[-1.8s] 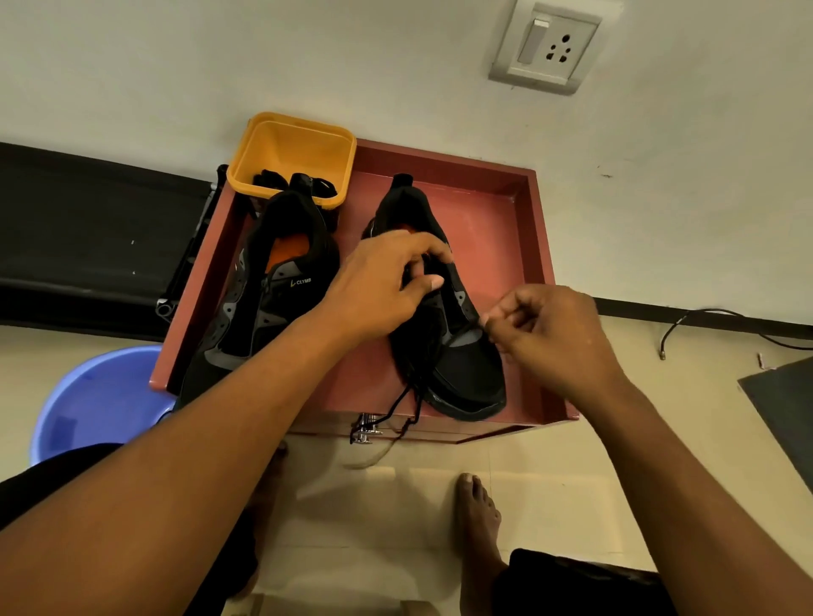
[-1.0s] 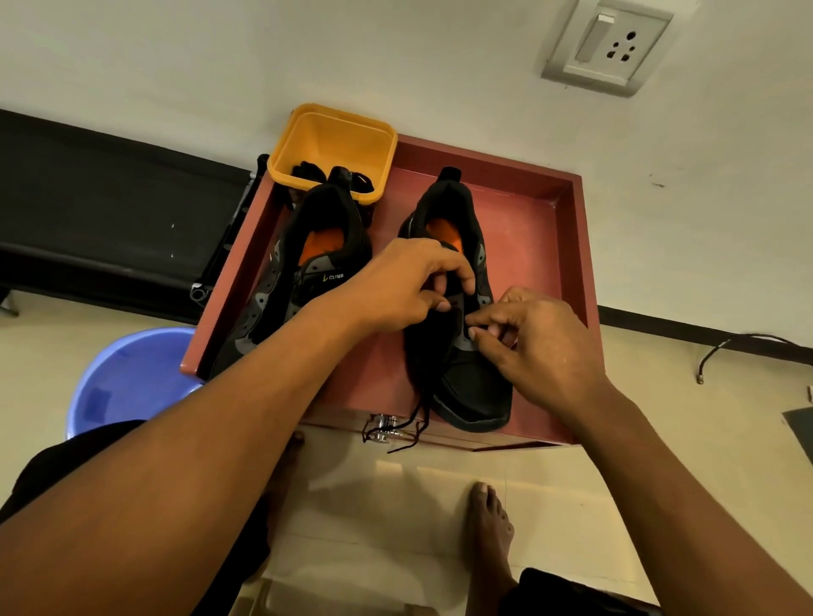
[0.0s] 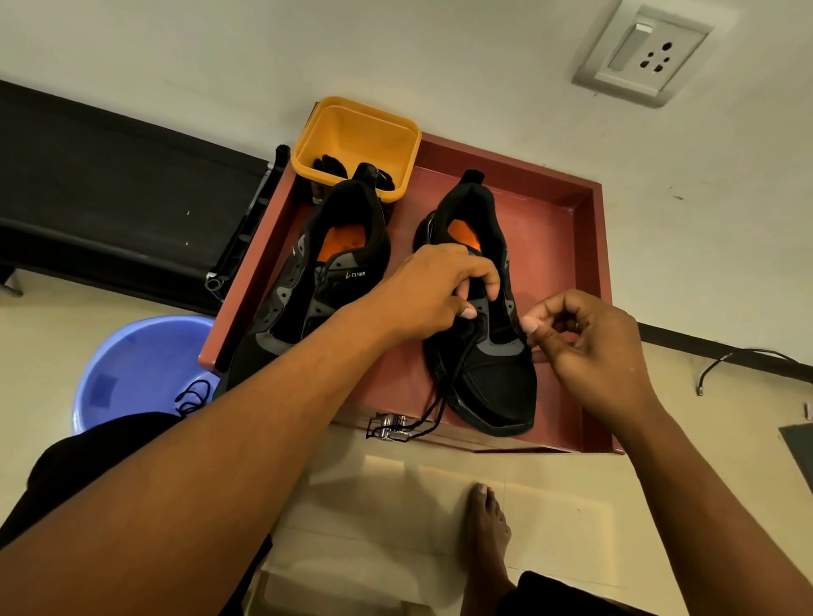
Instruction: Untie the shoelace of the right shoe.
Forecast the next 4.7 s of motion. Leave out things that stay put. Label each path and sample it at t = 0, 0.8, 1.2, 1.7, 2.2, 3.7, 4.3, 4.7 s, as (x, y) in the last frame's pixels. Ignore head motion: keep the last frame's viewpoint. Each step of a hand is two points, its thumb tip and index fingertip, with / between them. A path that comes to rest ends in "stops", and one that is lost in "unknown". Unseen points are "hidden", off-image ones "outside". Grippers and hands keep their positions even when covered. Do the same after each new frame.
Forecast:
black shoelace: (464, 353) (494, 333) (497, 330) (497, 331) (523, 321) (518, 324) (536, 310) (558, 349)
right hand: (524, 323)/(528, 322) (540, 306)/(540, 305) (546, 305)/(543, 302) (526, 323)/(527, 316) (559, 310)/(557, 302) (528, 325)/(527, 314) (562, 303)/(556, 289) (543, 313)/(542, 296)

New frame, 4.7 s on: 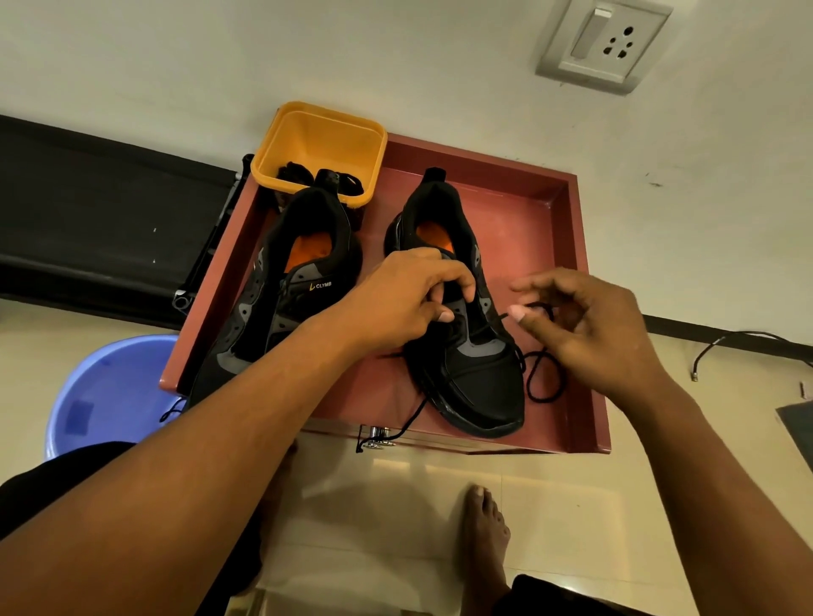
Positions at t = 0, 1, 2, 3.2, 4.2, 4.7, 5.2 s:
black shoelace: (533, 349) (532, 355) (539, 383) (521, 390) (524, 383) stops
left hand: (448, 315)/(471, 296) (449, 313)/(473, 297) (442, 312)/(465, 298) (470, 323)/(471, 302) stops
right hand: (516, 313)/(514, 295) (506, 322)/(507, 310) (538, 338)/(535, 321) (517, 342)/(515, 337) (508, 336)/(504, 327) (549, 304)/(547, 301) (514, 332)/(510, 319)

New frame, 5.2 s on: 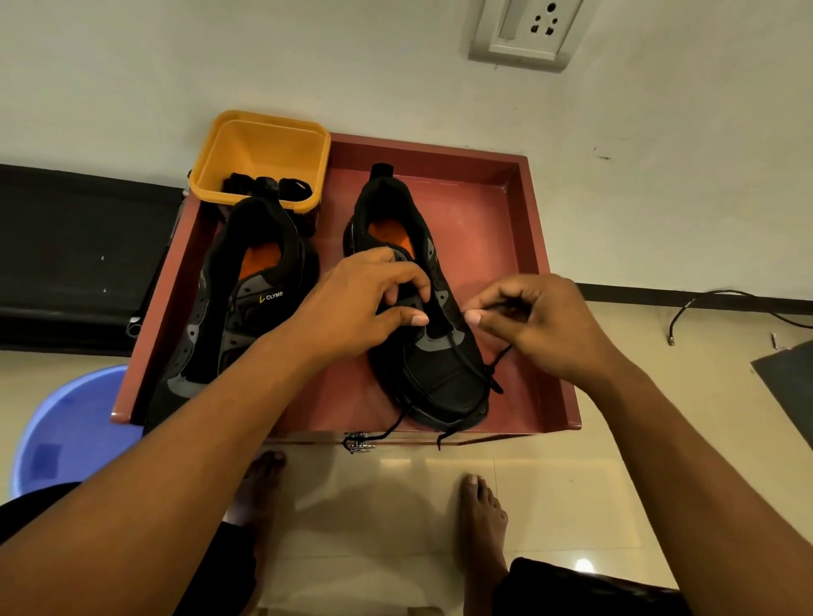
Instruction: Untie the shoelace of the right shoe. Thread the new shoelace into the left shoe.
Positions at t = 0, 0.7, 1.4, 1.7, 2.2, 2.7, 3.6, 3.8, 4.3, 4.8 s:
black sneaker with orange insole: (418, 302) (418, 303) (417, 302) (416, 302) (416, 301) (419, 302) (419, 306) (417, 307) (396, 320) (396, 320)
black shoelace: (490, 368) (489, 359) (490, 352) (503, 352) (508, 340) (501, 355) (499, 363) (495, 359) (445, 301) (358, 312)
left hand: (429, 318)/(428, 296) (430, 318)/(429, 296) (431, 318)/(430, 296) (430, 318)/(429, 296) (428, 317)/(429, 296) (430, 318)/(431, 296) (413, 323)/(433, 280) (414, 325)/(432, 278) (454, 365)/(464, 291) (270, 298)/(301, 322)
right hand: (473, 320)/(468, 307) (469, 324)/(465, 311) (472, 316)/(471, 309) (468, 322)/(463, 313) (494, 299)/(490, 287) (472, 319)/(469, 310) (509, 367)/(475, 324) (497, 370)/(480, 353) (475, 309)/(478, 303) (340, 367)/(302, 312)

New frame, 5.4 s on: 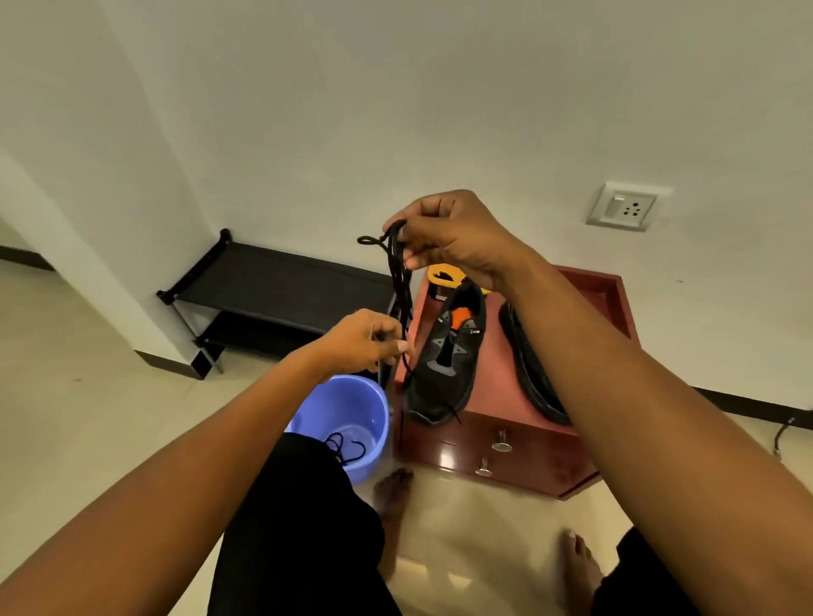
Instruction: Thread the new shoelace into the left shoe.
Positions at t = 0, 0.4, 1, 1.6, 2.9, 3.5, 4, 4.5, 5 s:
black shoelace: (400, 279) (344, 335) (338, 440) (338, 440) (338, 440) (338, 440) hidden hidden hidden
black shoelace: (442, 276) (442, 276) (442, 276) (442, 276) (442, 276) (446, 253) (511, 316) (543, 416) (601, 494)
left hand: (402, 345)/(398, 353) (320, 330)/(322, 337) (297, 389)/(303, 387) (374, 322)/(377, 323) (437, 293)/(447, 290) (419, 287)/(428, 282) (503, 295)/(507, 287) (581, 386)/(571, 386) (635, 334)/(616, 347)
right hand: (405, 238)/(394, 237) (351, 314)/(349, 316) (339, 387)/(338, 386) (397, 327)/(393, 328) (455, 266)/(461, 264) (451, 247)/(454, 243) (525, 309)/(530, 297) (601, 464)/(585, 412) (622, 366)/(605, 375)

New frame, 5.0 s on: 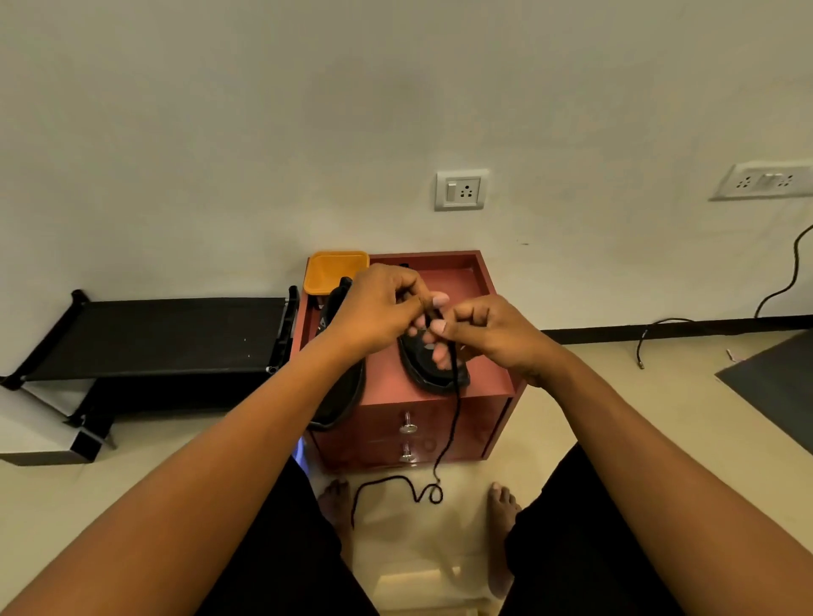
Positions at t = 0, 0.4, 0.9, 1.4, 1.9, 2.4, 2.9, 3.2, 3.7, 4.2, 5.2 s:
black sneaker with orange insole: (424, 356) (424, 356) (424, 356) (423, 323) stops
black shoelace: (447, 438) (461, 440) (460, 419) (458, 410) (460, 410) (453, 405) (452, 406) (454, 408) (455, 403) (441, 398) (436, 412)
left hand: (440, 297)/(429, 311) (445, 299)/(431, 319) (408, 323)/(412, 326) (434, 336)/(436, 335) (439, 339)/(435, 337) (441, 340)/(437, 338) (441, 341)/(437, 343) (438, 341)/(438, 344) (415, 329)/(416, 332) (413, 328)/(414, 331) (416, 346)/(409, 337)
right hand: (437, 326)/(430, 338) (445, 317)/(441, 316) (467, 328)/(464, 326) (455, 333)/(454, 331) (453, 335)/(450, 335) (446, 335)/(448, 336) (448, 338)/(449, 337) (435, 330)/(447, 335) (434, 332)/(445, 335) (423, 331)/(422, 327) (429, 343)/(427, 344)

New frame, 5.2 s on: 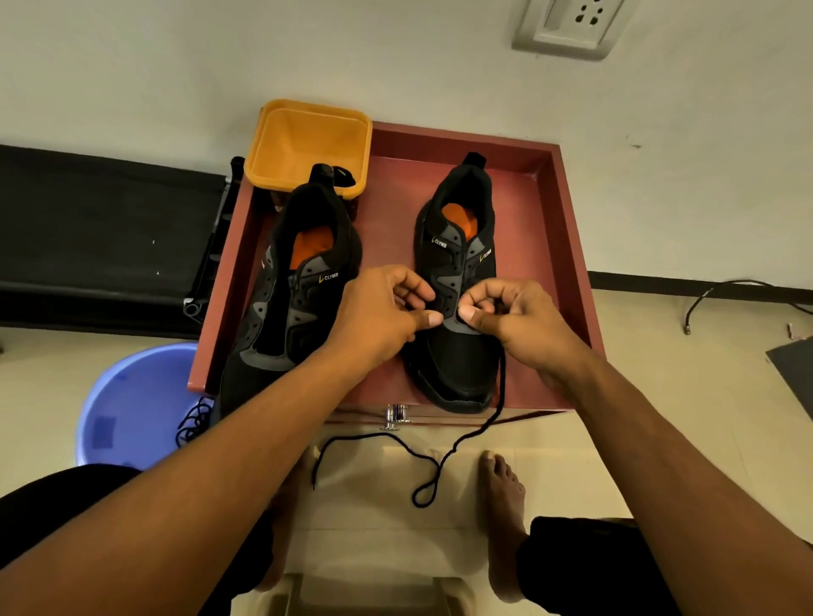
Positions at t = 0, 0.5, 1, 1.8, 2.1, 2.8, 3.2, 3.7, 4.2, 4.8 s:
black sneaker with orange insole: (456, 282) (457, 282) (453, 278) (443, 281) (444, 280) (439, 284) (440, 285) (434, 285) stops
black shoelace: (457, 441) (474, 439) (471, 437) (461, 440) (463, 438) (466, 443) (470, 442) (461, 444) (458, 438) (460, 434)
left hand: (439, 318)/(429, 299) (439, 324)/(432, 307) (446, 314)/(442, 299) (401, 329)/(409, 331) (450, 305)/(420, 317) (446, 329)/(397, 342) (435, 372)/(394, 390) (432, 378)/(385, 398) (425, 396)/(381, 408) (421, 319)/(405, 338)
right hand: (461, 313)/(458, 316) (453, 317)/(458, 320) (445, 288)/(445, 308) (453, 255)/(464, 263) (428, 275)/(455, 288) (423, 290)/(449, 300) (431, 293)/(451, 298) (427, 289)/(455, 298) (424, 288)/(452, 298) (422, 289)/(448, 305)

